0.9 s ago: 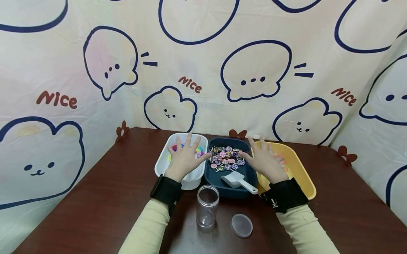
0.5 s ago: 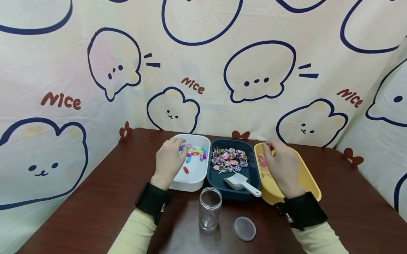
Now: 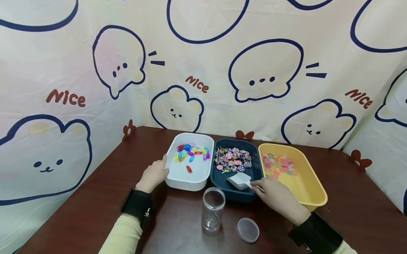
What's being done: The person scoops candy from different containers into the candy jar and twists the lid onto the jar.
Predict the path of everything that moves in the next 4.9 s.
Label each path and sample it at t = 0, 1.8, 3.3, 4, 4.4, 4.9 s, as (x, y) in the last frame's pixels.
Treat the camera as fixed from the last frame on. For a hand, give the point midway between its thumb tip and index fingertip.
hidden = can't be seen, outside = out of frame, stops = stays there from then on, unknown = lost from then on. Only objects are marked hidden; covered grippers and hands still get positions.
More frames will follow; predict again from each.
white plastic scoop: (242, 182) (192, 155) (191, 151) (190, 151) (188, 150) (187, 146)
scoopful of bright translucent candies: (188, 149) (188, 149) (185, 145) (184, 146) (184, 145) (184, 141)
right hand: (256, 189) (206, 156) (203, 153) (203, 159) stops

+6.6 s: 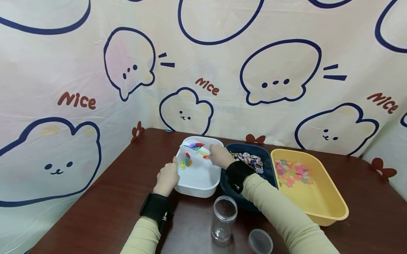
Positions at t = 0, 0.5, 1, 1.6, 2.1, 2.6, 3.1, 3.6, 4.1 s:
white plastic scoop: (196, 147) (212, 152) (243, 162) (271, 174) (261, 204) (255, 207) (256, 206) (257, 205) (258, 199)
scoopful of bright translucent candies: (196, 146) (213, 151) (245, 161) (272, 174) (261, 203) (253, 206) (245, 207) (227, 233) (231, 230)
left hand: (182, 165) (182, 165) (180, 166) (189, 161) (230, 207) (236, 214) (238, 214) (240, 215) (244, 212)
right hand: (217, 156) (237, 160) (273, 173) (308, 187) (302, 213) (295, 213) (300, 208) (302, 208) (302, 202)

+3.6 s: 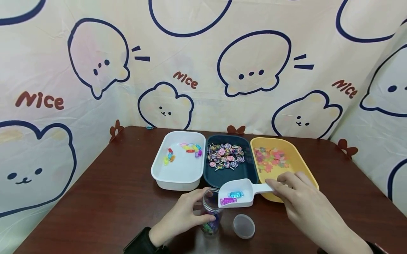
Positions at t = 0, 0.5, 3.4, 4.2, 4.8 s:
white plastic scoop: (238, 193) (239, 187) (223, 152) stops
scoopful of swirl lollipop candies: (225, 156) (225, 156) (219, 147) stops
left hand: (223, 204) (227, 200) (211, 176) stops
right hand: (278, 191) (278, 185) (236, 160) (237, 165) (235, 165)

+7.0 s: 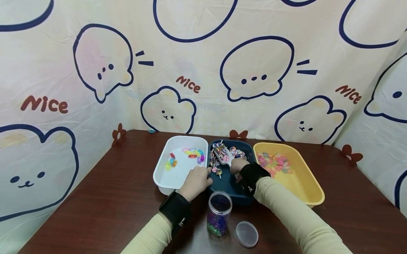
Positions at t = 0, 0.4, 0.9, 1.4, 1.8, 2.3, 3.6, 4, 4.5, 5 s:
white plastic scoop: (226, 157) (225, 157) (226, 154) (230, 139) (242, 151) (260, 173) (249, 198) (248, 195) stops
scoopful of swirl lollipop candies: (222, 152) (222, 152) (223, 150) (229, 136) (241, 149) (258, 171) (247, 197) (245, 195) (245, 195) (239, 196)
left hand: (217, 175) (217, 174) (217, 175) (218, 175) (217, 175) (215, 174) (230, 204) (232, 203) stops
right hand: (241, 172) (244, 175) (245, 174) (247, 153) (268, 166) (288, 185) (286, 203) (285, 194) (285, 192) (286, 191)

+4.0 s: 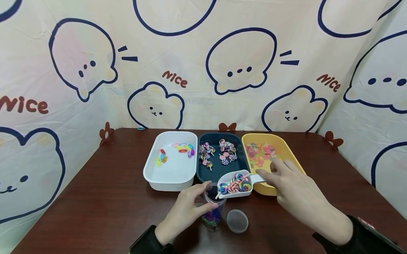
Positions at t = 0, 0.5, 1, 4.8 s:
white plastic scoop: (237, 184) (237, 183) (237, 183) (256, 150)
scoopful of swirl lollipop candies: (235, 185) (235, 185) (229, 187) (215, 206)
scoopful of pastel gummy candies: (259, 153) (259, 153) (259, 153) (252, 148)
left hand: (222, 193) (223, 193) (224, 193) (253, 178)
right hand: (271, 181) (271, 179) (272, 178) (270, 158)

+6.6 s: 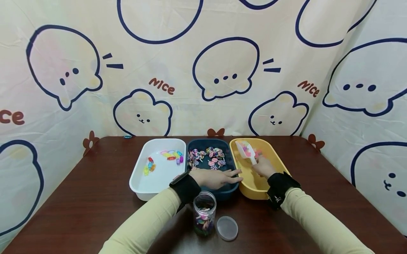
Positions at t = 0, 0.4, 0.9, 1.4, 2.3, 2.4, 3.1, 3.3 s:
white plastic scoop: (248, 151) (249, 149) (252, 152) (245, 165) (229, 189) stops
scoopful of pastel gummy candies: (246, 150) (249, 149) (254, 152) (244, 165) (226, 190) (225, 190) (224, 191) (220, 192)
left hand: (242, 182) (229, 171) (190, 160) (203, 190) (212, 199) stops

